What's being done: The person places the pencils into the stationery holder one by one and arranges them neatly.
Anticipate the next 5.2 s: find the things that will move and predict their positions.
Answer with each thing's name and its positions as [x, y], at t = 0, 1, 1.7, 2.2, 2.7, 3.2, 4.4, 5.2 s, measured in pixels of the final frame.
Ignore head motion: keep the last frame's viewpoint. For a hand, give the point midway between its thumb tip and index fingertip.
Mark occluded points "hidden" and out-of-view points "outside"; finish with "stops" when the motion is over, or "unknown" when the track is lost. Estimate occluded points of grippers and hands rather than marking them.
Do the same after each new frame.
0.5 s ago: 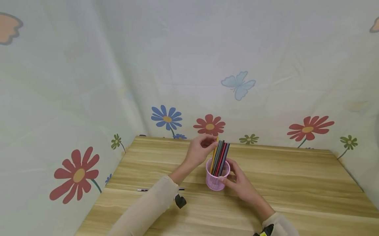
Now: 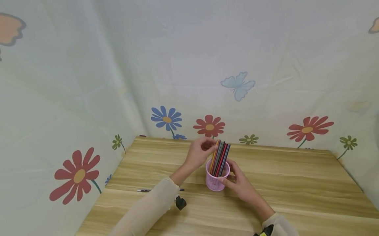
black pencil: [161, 190] [161, 190] [161, 190] [161, 190] [162, 189] [163, 189] [190, 169] [208, 149]
left hand: [213, 144] [200, 156] [179, 180] [178, 186] [178, 185] [179, 185] [198, 153] [204, 130]

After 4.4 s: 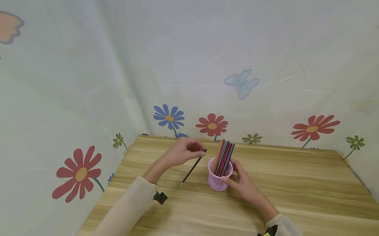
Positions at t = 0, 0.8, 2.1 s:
black pencil: [193, 168] [211, 147] [215, 154]
left hand: [201, 152] [207, 128] [213, 135]

